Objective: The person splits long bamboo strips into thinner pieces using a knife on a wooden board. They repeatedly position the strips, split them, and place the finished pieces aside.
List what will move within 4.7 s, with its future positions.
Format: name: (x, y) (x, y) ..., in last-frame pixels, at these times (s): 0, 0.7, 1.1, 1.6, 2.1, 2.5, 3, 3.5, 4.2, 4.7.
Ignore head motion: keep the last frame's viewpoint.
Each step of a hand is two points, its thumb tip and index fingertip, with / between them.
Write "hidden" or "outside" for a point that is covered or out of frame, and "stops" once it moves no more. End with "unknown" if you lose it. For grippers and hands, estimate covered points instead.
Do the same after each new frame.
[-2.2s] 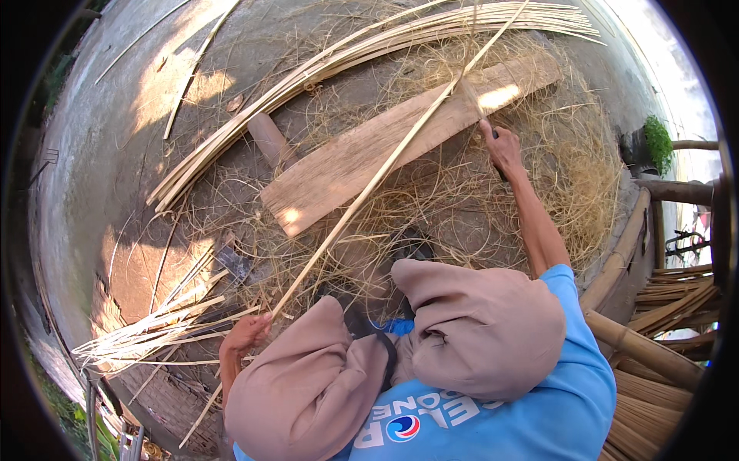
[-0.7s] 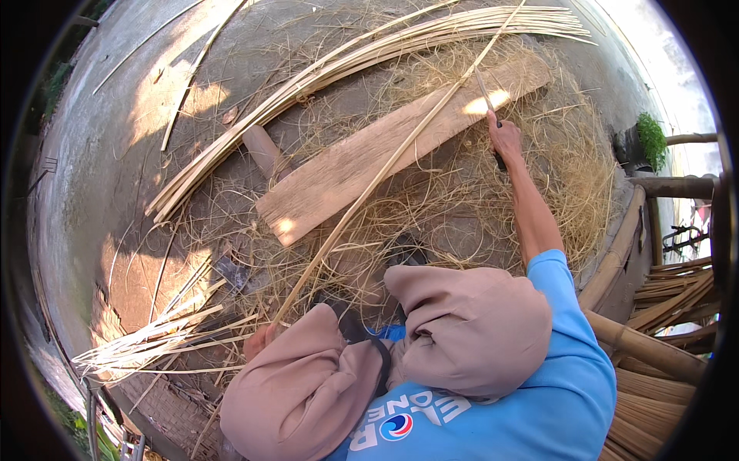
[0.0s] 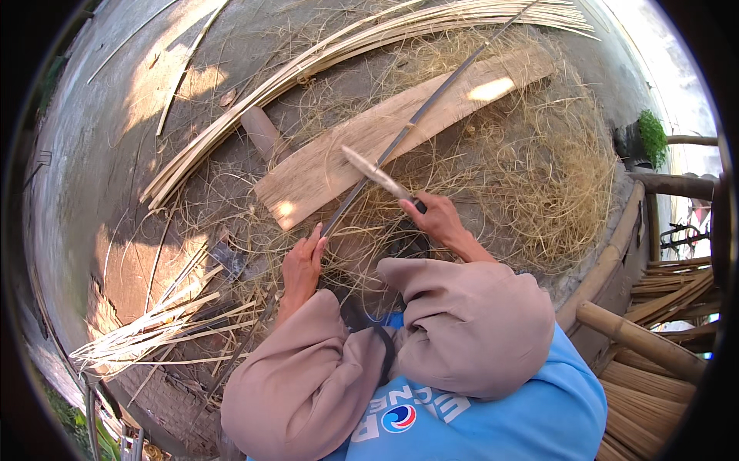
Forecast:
knife with black handle: (385, 180) (397, 149) (453, 123) (407, 151) (407, 150) (441, 120) (407, 152) (355, 208) (460, 113) (477, 117)
long bamboo strip with one dark side: (358, 191) (347, 195) (355, 199) (349, 192) (350, 196) (341, 201) (359, 192) (363, 175) (372, 178) (352, 204)
left hand: (322, 240)/(320, 229) (270, 312)/(269, 302) (269, 306)/(269, 307) (310, 248)/(300, 258) (277, 296)/(268, 308) (241, 346)/(240, 343) (309, 262)/(305, 270) (314, 239)/(312, 229) (302, 258)/(300, 251) (283, 287)/(286, 298)
right hand: (403, 202)/(420, 211) (413, 171)/(432, 182) (452, 123)/(460, 150) (421, 181)/(438, 190) (425, 170)/(446, 180) (438, 120)/(453, 139) (428, 172)/(447, 178) (375, 229)/(390, 229) (455, 125)/(468, 145) (474, 113)/(480, 140)

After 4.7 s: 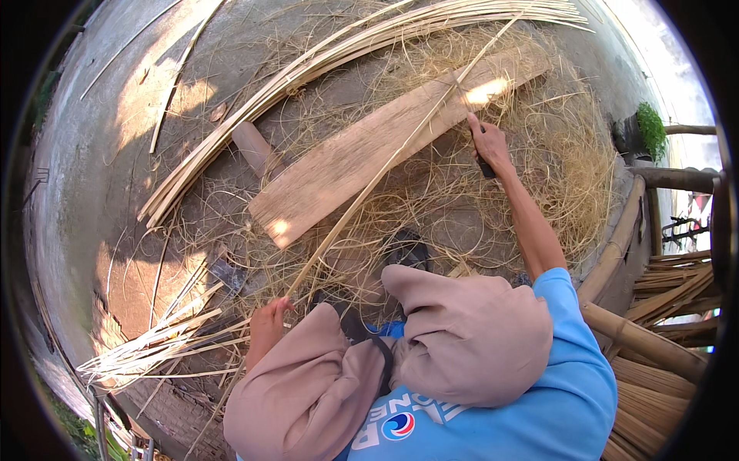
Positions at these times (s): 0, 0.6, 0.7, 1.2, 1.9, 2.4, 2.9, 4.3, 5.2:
knife with black handle: (472, 119) (361, 231) (435, 139) (481, 120) (415, 147) (383, 180) (397, 163) (480, 114) (377, 190)
long bamboo strip with one dark side: (349, 214) (354, 198) (359, 202) (354, 198) (348, 201) (347, 202) (345, 215) (330, 223) (329, 225)
left hand: (284, 301)/(287, 311) (307, 264)/(304, 287) (305, 272)/(303, 295) (297, 286)/(294, 312) (307, 257)/(300, 286) (283, 290)/(278, 315) (258, 324)/(255, 346) (259, 305)/(254, 328) (281, 294)/(275, 304)
right hand: (469, 114)/(477, 142) (387, 241)/(406, 230) (447, 163)/(465, 172) (480, 121)/(482, 149) (413, 169)/(431, 181) (403, 200)/(427, 207) (415, 186)/(435, 191) (480, 129)/(491, 151) (399, 209)/(421, 206)

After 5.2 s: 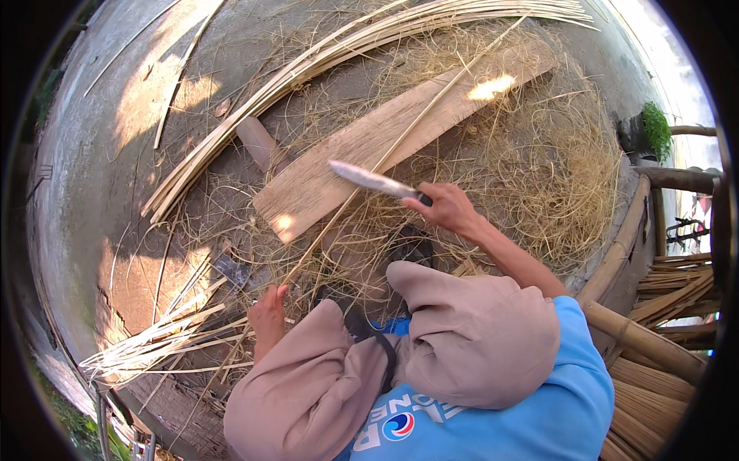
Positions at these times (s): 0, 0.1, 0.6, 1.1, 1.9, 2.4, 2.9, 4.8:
knife with black handle: (383, 184) (486, 115) (352, 227) (410, 150) (481, 112) (417, 131) (441, 132) (361, 219)
long bamboo strip with one dark side: (334, 219) (338, 217) (332, 215) (337, 214) (329, 223) (317, 228) (324, 230) (337, 224)
left hand: (284, 287)/(278, 298) (283, 289)/(277, 293) (306, 253)/(304, 243) (278, 285)/(277, 276) (298, 267)/(290, 276) (258, 322)/(253, 330) (247, 334)/(235, 326) (339, 231)/(334, 220)
right hand: (406, 204)/(427, 202) (483, 118)/(495, 143) (379, 241)/(397, 231) (427, 171)/(445, 183) (472, 119)/(486, 144) (434, 148)/(458, 161) (445, 142)/(463, 162) (393, 217)/(406, 220)

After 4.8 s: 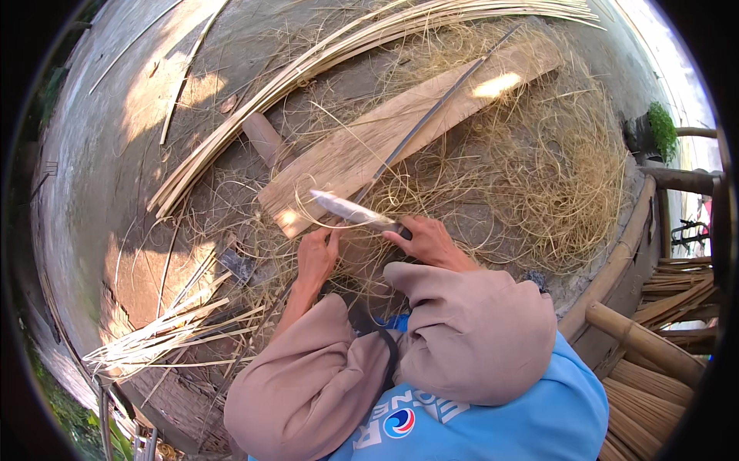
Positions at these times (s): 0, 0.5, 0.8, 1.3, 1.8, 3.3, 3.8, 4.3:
knife with black handle: (364, 216) (394, 169) (486, 107) (474, 94) (452, 107) (363, 214) (365, 214) (458, 118)
long bamboo strip with one dark side: (339, 220) (343, 211) (345, 220) (331, 224) (329, 238) (315, 243) (320, 239) (301, 254)
left hand: (341, 227)/(337, 217) (338, 223)/(333, 217) (337, 230)/(333, 223) (305, 264)/(303, 253) (281, 300)/(280, 289) (325, 232)/(319, 245) (312, 242)/(306, 268) (279, 274)/(272, 300)
right hand: (395, 214)/(408, 217) (407, 198)/(423, 203) (480, 119)/(489, 144) (471, 113)/(485, 133) (472, 119)/(484, 135) (399, 215)/(418, 211) (400, 211)/(415, 211) (451, 154)/(463, 166)

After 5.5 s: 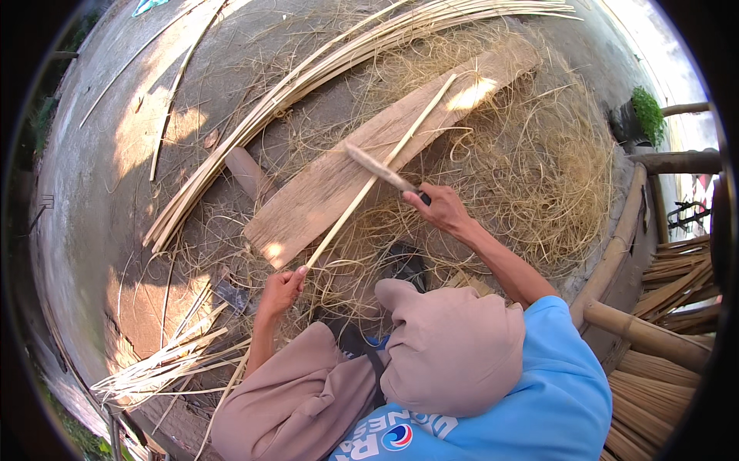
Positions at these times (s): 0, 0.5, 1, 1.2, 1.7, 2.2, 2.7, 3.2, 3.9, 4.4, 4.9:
knife with black handle: (389, 175) (417, 151) (359, 243) (364, 206) (434, 123) (423, 147) (382, 195) (385, 178) (404, 150) (441, 134) (475, 118)
long bamboo strip with one dark side: (298, 281) (289, 301) (298, 292) (293, 287) (300, 291) (311, 290) (302, 286) (298, 291) (299, 296) stops
left hand: (307, 269)/(302, 293) (289, 295)/(287, 317) (297, 289)/(293, 300) (298, 278)/(294, 289) (303, 283)/(299, 295) (342, 258)/(333, 242) (333, 252)/(328, 239) (322, 261)/(316, 253) (314, 271)/(312, 267) stops
right hand: (413, 194)/(430, 198) (444, 162)/(460, 173) (391, 237)/(409, 232) (386, 234)/(408, 228) (439, 155)/(450, 170) (422, 155)/(431, 175) (403, 218)/(420, 219) (414, 189)/(432, 189) (418, 175)/(434, 190) (443, 150)/(457, 171) (461, 130)/(477, 151)

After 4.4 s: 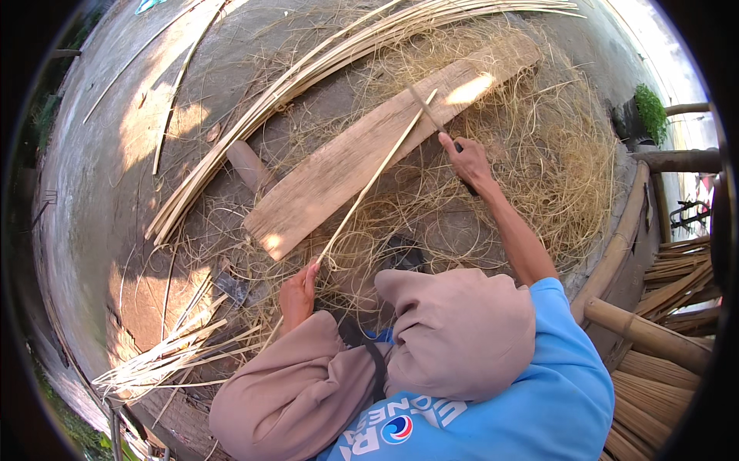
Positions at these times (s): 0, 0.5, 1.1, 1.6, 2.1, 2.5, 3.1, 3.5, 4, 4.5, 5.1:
knife with black handle: (440, 128) (474, 113) (420, 130) (454, 122) (436, 159) (374, 188) (423, 123) (362, 212) (398, 167) (459, 107) (462, 121)
long bamboo strip with one dark side: (300, 289) (297, 290) (294, 294) (293, 294) (290, 287) (290, 291) (292, 292) (289, 290) (289, 282) (267, 288) (163, 281)
left hand: (313, 266)/(313, 261) (315, 265)/(310, 257) (313, 271)/(308, 261) (311, 270)/(305, 259) (309, 257)/(316, 273) (307, 255)/(306, 271) (313, 263)/(312, 268) (313, 257)/(309, 246) (309, 257)/(308, 248) (294, 267)/(288, 264) (255, 193)/(247, 190)
right hand: (441, 144)/(456, 166) (459, 125)/(476, 146) (437, 147)/(458, 162) (450, 141)/(466, 160) (437, 166)/(433, 190) (397, 204)/(417, 210) (435, 135)/(451, 152) (383, 225)/(400, 231) (416, 181)/(431, 191) (443, 132)/(462, 113) (396, 96)/(398, 85)

